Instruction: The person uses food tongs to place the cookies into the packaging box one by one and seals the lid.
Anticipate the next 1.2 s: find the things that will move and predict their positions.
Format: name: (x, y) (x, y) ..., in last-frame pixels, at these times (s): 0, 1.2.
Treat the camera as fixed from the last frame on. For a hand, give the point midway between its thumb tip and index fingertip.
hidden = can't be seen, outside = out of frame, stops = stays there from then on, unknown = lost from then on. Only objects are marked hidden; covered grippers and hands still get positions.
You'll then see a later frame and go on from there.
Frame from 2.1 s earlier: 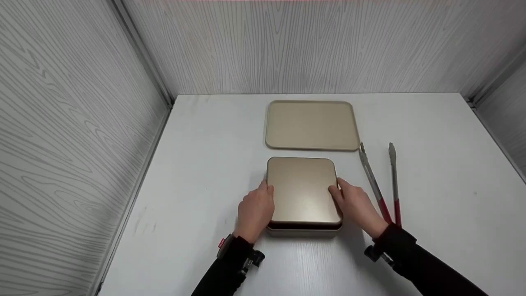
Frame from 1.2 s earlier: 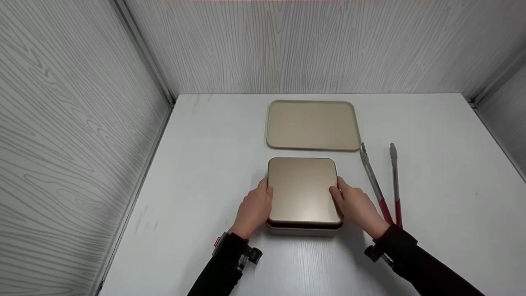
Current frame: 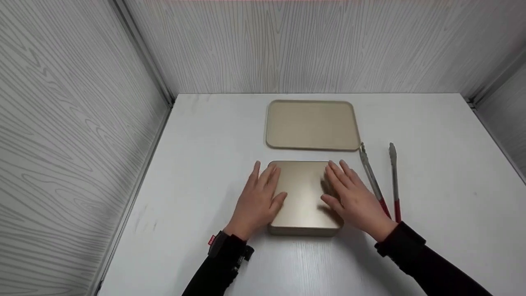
right hand: (323, 178) (312, 189)

